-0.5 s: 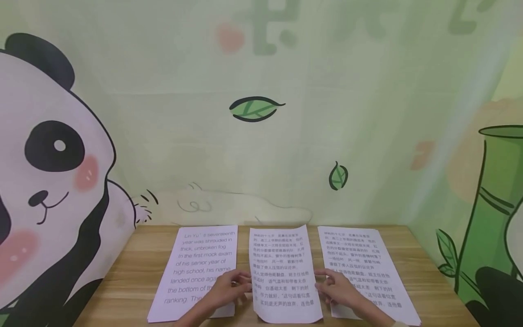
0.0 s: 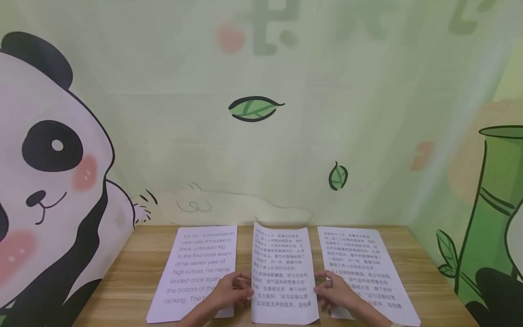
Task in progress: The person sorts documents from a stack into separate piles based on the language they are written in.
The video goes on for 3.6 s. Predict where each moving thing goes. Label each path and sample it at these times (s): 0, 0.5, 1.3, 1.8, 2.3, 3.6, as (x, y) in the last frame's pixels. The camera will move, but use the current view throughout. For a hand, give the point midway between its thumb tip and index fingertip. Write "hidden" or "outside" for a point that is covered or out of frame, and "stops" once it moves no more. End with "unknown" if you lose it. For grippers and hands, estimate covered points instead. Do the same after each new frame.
white sheet with Chinese text: (283, 271) (280, 273) (287, 269) (302, 264) (326, 265) (365, 268)
left hand: (250, 276) (246, 279) (250, 276) (265, 277) (291, 278) (328, 274)
right hand: (308, 274) (308, 278) (316, 274) (333, 272) (358, 274) (395, 274)

